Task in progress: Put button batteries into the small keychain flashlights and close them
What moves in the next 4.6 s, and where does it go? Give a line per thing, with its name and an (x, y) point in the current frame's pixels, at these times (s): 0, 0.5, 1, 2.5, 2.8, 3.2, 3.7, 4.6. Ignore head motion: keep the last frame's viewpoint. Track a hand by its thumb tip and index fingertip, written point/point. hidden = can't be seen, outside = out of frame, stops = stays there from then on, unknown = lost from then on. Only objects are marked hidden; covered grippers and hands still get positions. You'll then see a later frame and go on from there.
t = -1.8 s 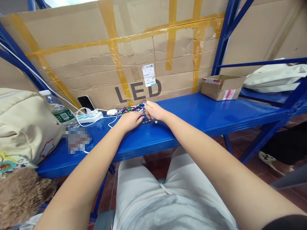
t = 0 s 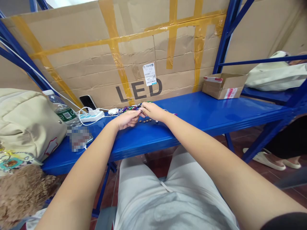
red keychain flashlight: hidden hidden hidden (139, 112) (138, 104) (141, 108) stops
left hand: (142, 110)/(143, 118) (139, 106)/(140, 114) (142, 120)/(142, 119) (138, 116)/(138, 115) (135, 105)/(136, 104) (140, 110)/(140, 106) (139, 108)/(140, 111) (141, 111)/(138, 114)
right hand: (140, 108)/(144, 113) (143, 106)/(145, 111) (147, 109)/(151, 112) (150, 113)/(152, 115) (147, 111)/(146, 106) (146, 106)/(146, 111) (140, 111)/(143, 113) (145, 108)/(147, 112)

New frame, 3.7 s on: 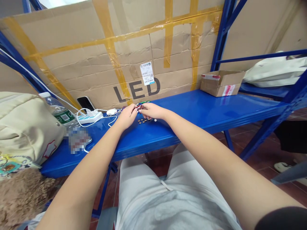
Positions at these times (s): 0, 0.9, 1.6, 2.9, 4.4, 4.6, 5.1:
red carabiner clip: hidden hidden hidden (139, 104) (140, 105) (139, 105) (153, 96)
left hand: (137, 108)/(138, 111) (139, 111)/(136, 114) (139, 110)/(135, 115) (137, 108)/(134, 114) (137, 113)/(133, 114) (136, 114)/(132, 116) (138, 114)/(136, 114)
right hand: (138, 111)/(142, 113) (143, 108)/(145, 112) (144, 109)/(145, 106) (139, 105)/(143, 109) (140, 108)/(142, 109) (141, 108)/(143, 109) (153, 98)/(154, 101)

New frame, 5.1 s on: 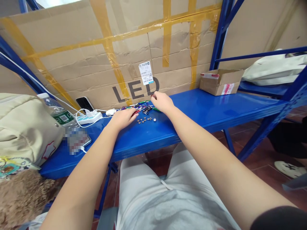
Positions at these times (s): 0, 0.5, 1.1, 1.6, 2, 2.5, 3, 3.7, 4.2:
red keychain flashlight: (136, 113) (133, 114) (141, 111) (135, 113) (137, 111) (136, 110) (136, 110) (135, 119) (127, 126)
left hand: (138, 114)/(135, 114) (136, 115)/(134, 115) (141, 113)/(138, 114) (138, 106)/(137, 116) (139, 106)/(140, 114) (141, 109)/(140, 113) (139, 111)/(140, 113) (137, 120)/(140, 121) (140, 117)/(137, 122)
right hand: (152, 97)/(153, 100) (160, 95)/(160, 99) (141, 103)/(145, 112) (137, 102)/(140, 109) (139, 103)/(141, 112) (137, 105)/(141, 113) (140, 103)/(143, 111) (142, 111)/(149, 117) (143, 112)/(150, 117)

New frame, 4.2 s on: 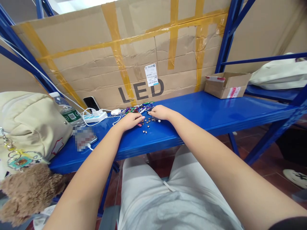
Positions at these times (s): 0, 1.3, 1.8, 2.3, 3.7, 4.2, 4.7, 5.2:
left hand: (145, 117)/(142, 122) (170, 174)/(168, 174) (153, 161)/(156, 162) (151, 159)/(155, 157) (148, 146)/(151, 134) (151, 144)/(153, 129) (150, 146)/(149, 129) (150, 144)/(150, 132)
right hand: (148, 112)/(155, 118) (149, 110)/(155, 115) (150, 113)/(156, 116) (153, 115)/(158, 116) (226, 182)/(226, 181) (239, 198)/(238, 198) (266, 228)/(264, 228) (266, 228)/(263, 226)

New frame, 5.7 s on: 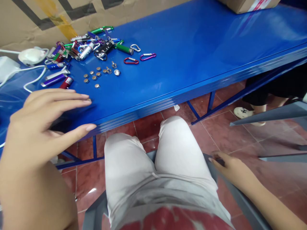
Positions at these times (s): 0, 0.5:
left hand: (94, 123)/(89, 106) (89, 119)/(87, 105)

